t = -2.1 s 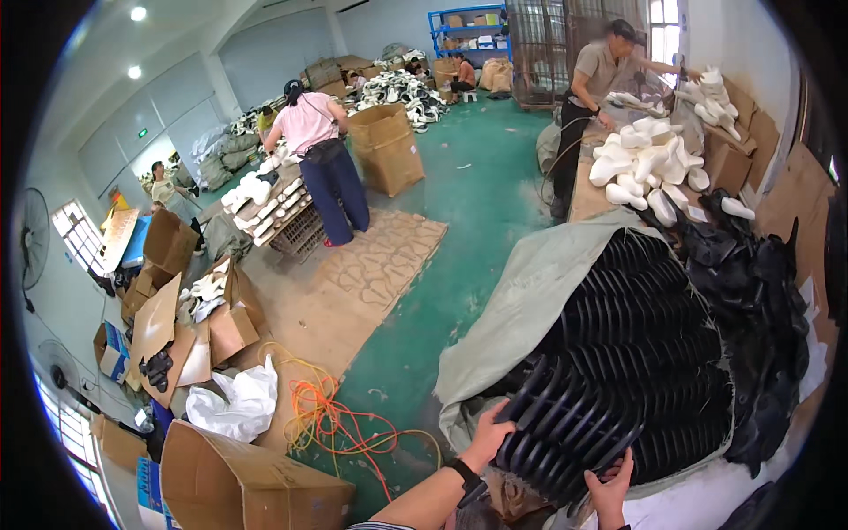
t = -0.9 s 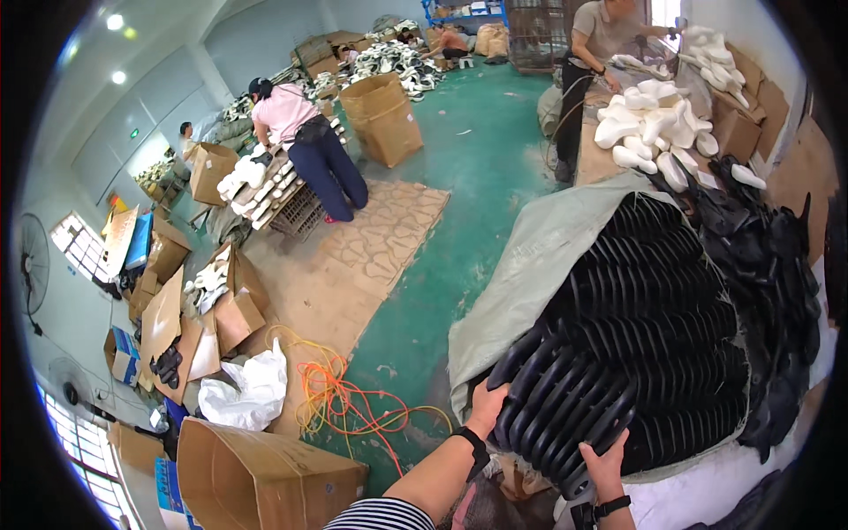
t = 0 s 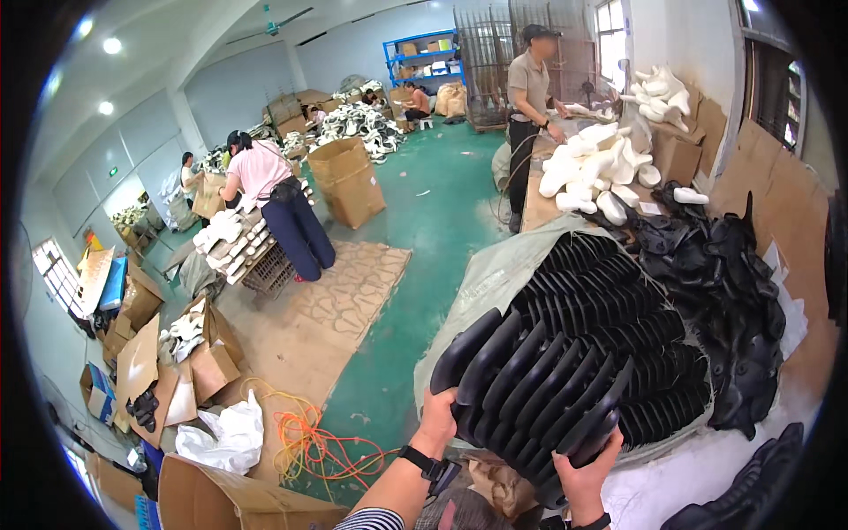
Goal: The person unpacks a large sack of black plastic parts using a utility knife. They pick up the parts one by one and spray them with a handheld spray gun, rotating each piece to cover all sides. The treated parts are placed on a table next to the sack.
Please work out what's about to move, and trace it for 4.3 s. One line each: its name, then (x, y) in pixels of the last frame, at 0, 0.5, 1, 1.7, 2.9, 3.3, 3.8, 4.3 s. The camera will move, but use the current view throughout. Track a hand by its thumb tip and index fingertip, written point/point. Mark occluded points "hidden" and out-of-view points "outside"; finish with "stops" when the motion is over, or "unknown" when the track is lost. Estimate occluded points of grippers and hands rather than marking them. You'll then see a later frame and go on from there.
stack of black saddle shells: (530, 395) (531, 423) outside (680, 526) (666, 521) (660, 525) stops
left hand: (463, 389)/(468, 367) (473, 371)/(487, 350) (646, 469)/(652, 477) (677, 520)/(697, 486) (672, 500)/(673, 480) (671, 497)/(672, 488) (681, 502)/(686, 498) (683, 508)/(690, 508)
right hand: (559, 454)/(609, 417) (542, 524)/(623, 498) outside unknown

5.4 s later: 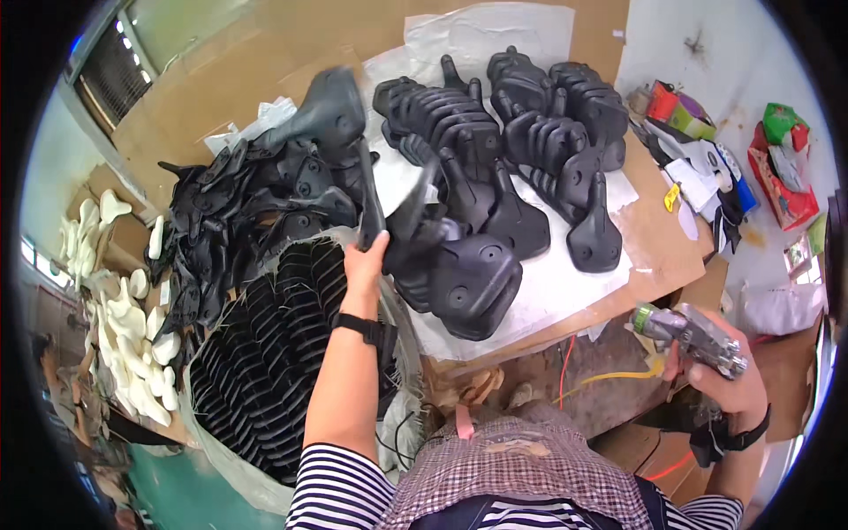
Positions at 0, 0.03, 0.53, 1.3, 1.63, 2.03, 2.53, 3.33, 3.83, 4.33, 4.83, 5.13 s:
metal spray gun: (689, 337) (688, 336) (637, 329) (613, 333) (591, 326) (550, 331) (526, 325) (622, 356) (694, 340) (704, 358) (687, 344) (697, 358)
black plastic saddle shell: (325, 113) (327, 121) (382, 194) stops
black plastic saddle shell: (411, 212) (411, 206) (439, 202) (453, 226) (467, 215) (516, 209) (474, 192) (540, 243) stops
black plastic saddle shell: hidden hidden hidden hidden hidden hidden hidden (523, 222) (525, 223) (529, 147) (482, 159) (482, 159)
left hand: (386, 226)/(364, 227) (391, 234)/(365, 234) (422, 242)/(413, 222) (444, 247)/(453, 228) (459, 244)/(464, 223) (494, 209)/(494, 196) (452, 221)/(459, 197) (445, 233)/(435, 220) (447, 220)/(442, 204) (411, 190)/(403, 193) (466, 243)/(462, 241) (462, 233)/(461, 228)
right hand: (695, 373)/(688, 308) (686, 372)/(679, 308) (627, 361)/(628, 311) (603, 355)/(607, 310) (581, 348)/(587, 306) (550, 354)/(542, 309) (529, 339)/(520, 302) (617, 388)/(613, 338) (685, 376)/(687, 324) (696, 393)/(700, 340) (683, 373)/(683, 321) (693, 389)/(692, 334)

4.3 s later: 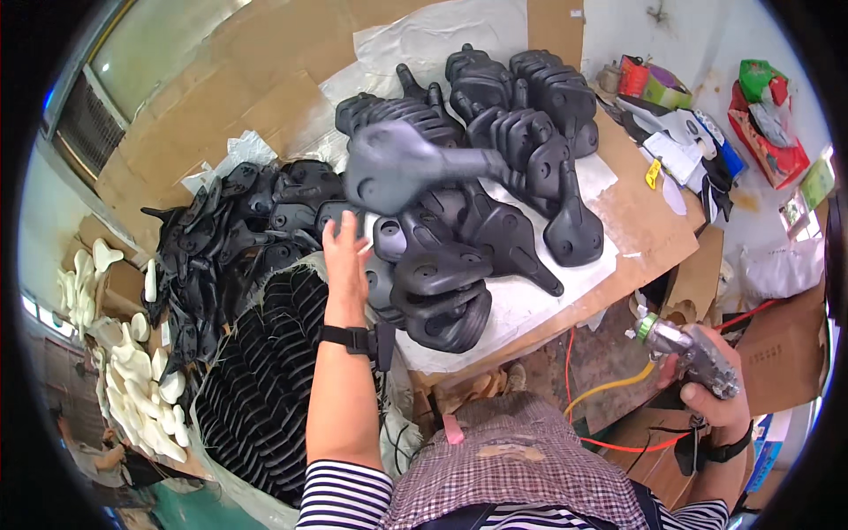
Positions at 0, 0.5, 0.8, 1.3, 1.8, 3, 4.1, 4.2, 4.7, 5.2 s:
metal spray gun: (689, 351) (666, 340) (679, 353) (652, 362) (679, 326) (552, 271) (566, 296) (567, 300) (632, 344) (686, 383)
black plastic saddle shell: (337, 216) (337, 216) (337, 216) (337, 216) (337, 216) (337, 216) (315, 200) (306, 194) (438, 230) (367, 189)
black plastic saddle shell: (404, 166) (351, 195) (351, 195) (351, 195) (351, 195) hidden hidden hidden hidden hidden
black plastic saddle shell: (437, 265) (443, 259) (436, 260) (246, 263) stops
black plastic saddle shell: (394, 238) (394, 238) (394, 238) (413, 249) (418, 231) (226, 225) (195, 215) (195, 215) (195, 215) hidden
left hand: (351, 217)/(349, 219) (418, 260)/(415, 257) (410, 251)/(410, 245) (378, 240)/(370, 248) (390, 229)/(385, 223) (255, 220)/(260, 214) (304, 210)/(305, 206) (285, 211)/(290, 204) (393, 253)/(408, 241) (335, 236)/(347, 222)
right hand: (682, 394)/(682, 330) (662, 375)/(658, 313) (677, 391)/(672, 325) (642, 400)/(641, 339) (686, 365)/(673, 304) (538, 287)/(550, 259) (557, 317)/(566, 287) (557, 319)/(566, 289) (626, 379)/(628, 327) (682, 412)/(679, 360)

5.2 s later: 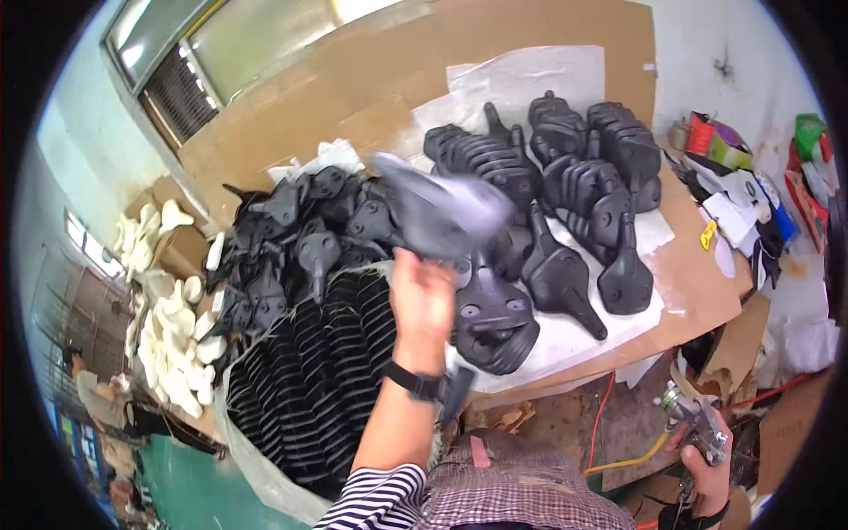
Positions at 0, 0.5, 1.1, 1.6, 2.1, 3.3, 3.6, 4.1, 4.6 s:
metal spray gun: (694, 421) (669, 407) (659, 395) (673, 366) (650, 360) (672, 376) (641, 363) (669, 393) (657, 379)
black plastic saddle shell: (490, 302) (486, 303) (459, 269) (416, 250) (304, 238) (304, 238) (304, 238) (304, 238) hidden
black plastic saddle shell: hidden hidden hidden (493, 336) (493, 336) (459, 306) hidden hidden hidden
black plastic saddle shell: hidden hidden hidden hidden hidden hidden (453, 306) (362, 235) (298, 246)
black plastic saddle shell: hidden hidden hidden hidden hidden hidden (493, 336) (493, 336) (458, 310)
left hand: (410, 247)/(422, 237) (453, 310)/(455, 322) (447, 294)/(437, 298) (394, 279)/(391, 276) (434, 304)/(428, 306) (427, 304)/(435, 304) (430, 313)/(424, 314) (368, 272)/(371, 276) (432, 305)/(438, 300)
right hand: (685, 447)/(692, 401) (661, 439)/(666, 388) (653, 431)/(656, 374) (666, 402)/(675, 344) (644, 397)/(646, 346) (669, 417)/(667, 362) (632, 402)/(637, 353) (666, 429)/(667, 376) (649, 418)/(651, 362)

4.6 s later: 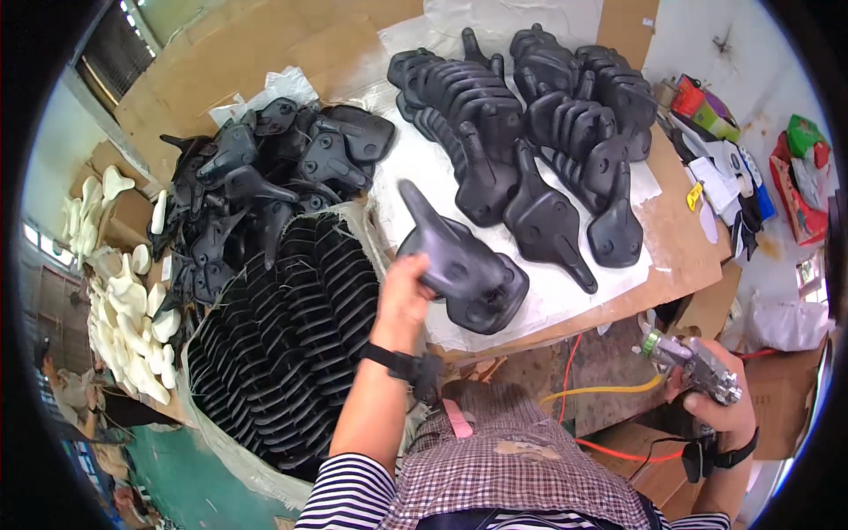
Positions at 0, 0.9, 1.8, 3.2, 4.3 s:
metal spray gun: (692, 364) (664, 347) (676, 369) (683, 379) (718, 349)
black plastic saddle shell: (450, 258) (307, 147) hidden hidden hidden
black plastic saddle shell: hidden hidden (486, 293) (418, 239) hidden
black plastic saddle shell: hidden hidden hidden (488, 297) (475, 272)
left hand: (418, 252)/(424, 246) (434, 287)/(433, 291) (404, 243)/(407, 237) (418, 257)/(416, 255) (450, 291)/(449, 286)
right hand: (683, 405)/(684, 345) (655, 384)/(656, 332) (671, 405)/(669, 357) (674, 411)/(676, 363) (708, 380)/(716, 335)

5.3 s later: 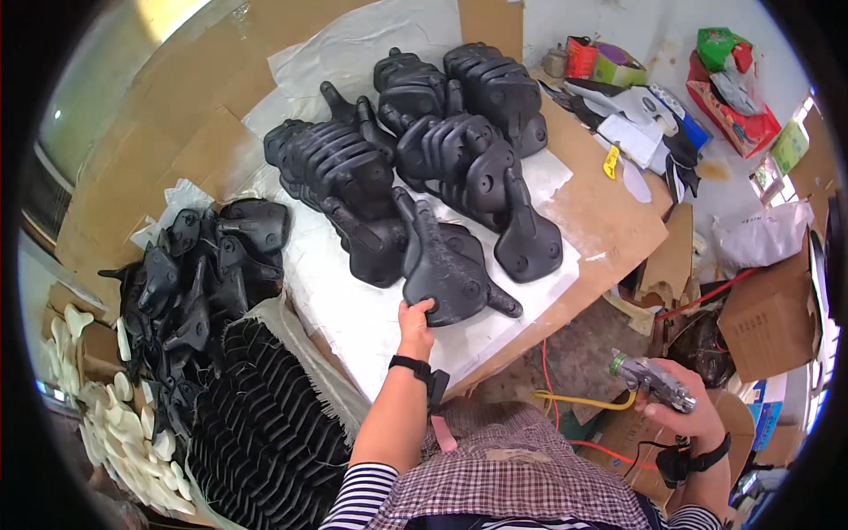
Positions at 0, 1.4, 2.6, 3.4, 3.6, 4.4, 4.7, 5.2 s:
metal spray gun: (653, 380) (690, 311) (570, 304) (595, 305) (661, 311) (671, 283) (674, 265) (663, 269)
black plastic saddle shell: hidden hidden (364, 247) (324, 232) (373, 221) hidden hidden hidden
black plastic saddle shell: hidden hidden hidden hidden hidden (501, 196) (479, 219) (501, 231)
left hand: (433, 300)/(420, 291) (411, 300)/(406, 269) (226, 272)/(224, 269) (311, 262)/(306, 251) (363, 246)/(357, 239) (491, 209)/(474, 199) (466, 238)/(446, 219) (482, 236)/(474, 218)
right hand: (646, 414)/(647, 365) (687, 329)/(680, 305) (573, 335)/(563, 293) (592, 331)/(587, 287) (655, 333)/(655, 300) (671, 302)/(664, 275) (675, 285)/(666, 256) (662, 288)/(655, 262)

